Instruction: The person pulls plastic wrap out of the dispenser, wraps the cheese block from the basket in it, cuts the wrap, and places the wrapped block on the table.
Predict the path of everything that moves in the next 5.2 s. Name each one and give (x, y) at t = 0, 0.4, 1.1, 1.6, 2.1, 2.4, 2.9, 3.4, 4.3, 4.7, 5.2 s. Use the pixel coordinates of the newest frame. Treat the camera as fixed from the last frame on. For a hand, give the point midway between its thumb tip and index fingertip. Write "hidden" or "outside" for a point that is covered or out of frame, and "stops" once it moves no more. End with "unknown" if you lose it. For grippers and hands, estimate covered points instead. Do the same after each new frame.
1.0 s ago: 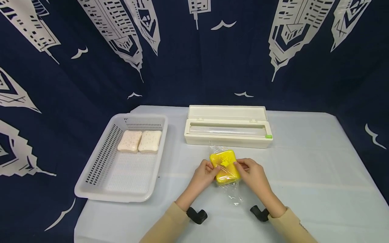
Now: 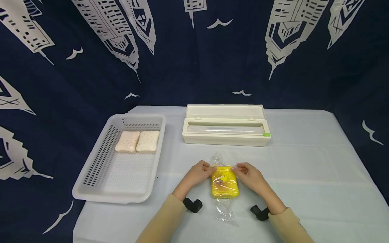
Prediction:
left hand: (217, 168) (223, 159) (226, 167) (226, 180) (224, 179) (223, 180) (220, 184) (229, 211) (232, 188) (228, 179) (223, 179)
right hand: (239, 168) (233, 167) (230, 166) (230, 169) (230, 177) (229, 179) (236, 180) (240, 195) (232, 198) (233, 186) (234, 180)

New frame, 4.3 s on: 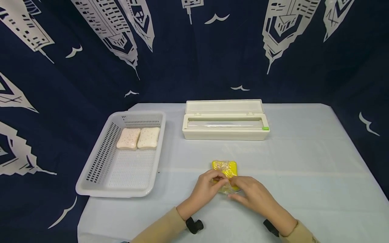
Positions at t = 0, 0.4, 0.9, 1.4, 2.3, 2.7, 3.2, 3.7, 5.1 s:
yellow cheese block in plastic wrap: (225, 176) (225, 176) (225, 176) (224, 176) (225, 163) (225, 172) (224, 178) stops
left hand: (232, 181) (228, 173) (223, 173) (219, 171) (217, 158) (217, 179) (214, 189) (222, 195) (201, 166)
right hand: (233, 190) (233, 179) (234, 173) (236, 174) (239, 159) (240, 184) (241, 180) (238, 167) (235, 175)

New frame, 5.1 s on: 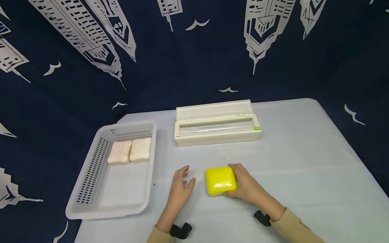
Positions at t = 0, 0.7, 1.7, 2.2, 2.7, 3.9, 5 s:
yellow cheese block in plastic wrap: (221, 181) (286, 145) (283, 141) stops
clear plastic wrap sheet: hidden hidden hidden hidden (217, 129) (218, 126) (217, 117)
left hand: (196, 173) (195, 172) (196, 168) (201, 157) (195, 135) (191, 127) (183, 109)
right hand: (232, 179) (298, 144) (285, 140) (249, 146) (249, 127) (255, 120) (263, 99)

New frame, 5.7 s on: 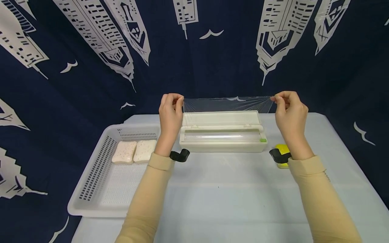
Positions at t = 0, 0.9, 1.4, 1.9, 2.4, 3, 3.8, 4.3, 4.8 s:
clear plastic wrap sheet: (226, 113) (227, 119) (228, 149) (227, 174) stops
left hand: (186, 98) (179, 109) (178, 158) (185, 205) (191, 210) (190, 209) (162, 171) (135, 139) (149, 152)
right hand: (283, 95) (292, 112) (294, 167) (280, 204) (270, 213) (268, 213) stops

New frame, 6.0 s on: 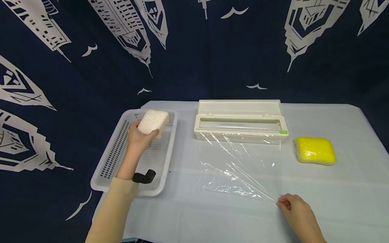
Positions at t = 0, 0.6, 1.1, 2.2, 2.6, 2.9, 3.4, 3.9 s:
white speckled cheese block: (153, 123) (224, 149) (240, 169) (237, 166) stops
left hand: (153, 127) (220, 150) (238, 167) (213, 180) (206, 188) (204, 187) (204, 178) (206, 172)
right hand: (283, 204) (283, 205) (283, 204) (280, 201) (280, 202) (281, 202) (284, 192) (284, 182)

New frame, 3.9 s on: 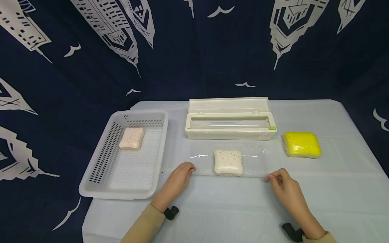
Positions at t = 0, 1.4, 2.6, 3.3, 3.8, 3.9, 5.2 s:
left hand: (198, 171) (203, 171) (193, 165) (218, 173) (218, 173) (218, 174) (221, 177)
right hand: (274, 176) (265, 174) (273, 167) (249, 173) (247, 174) (247, 173) (243, 177)

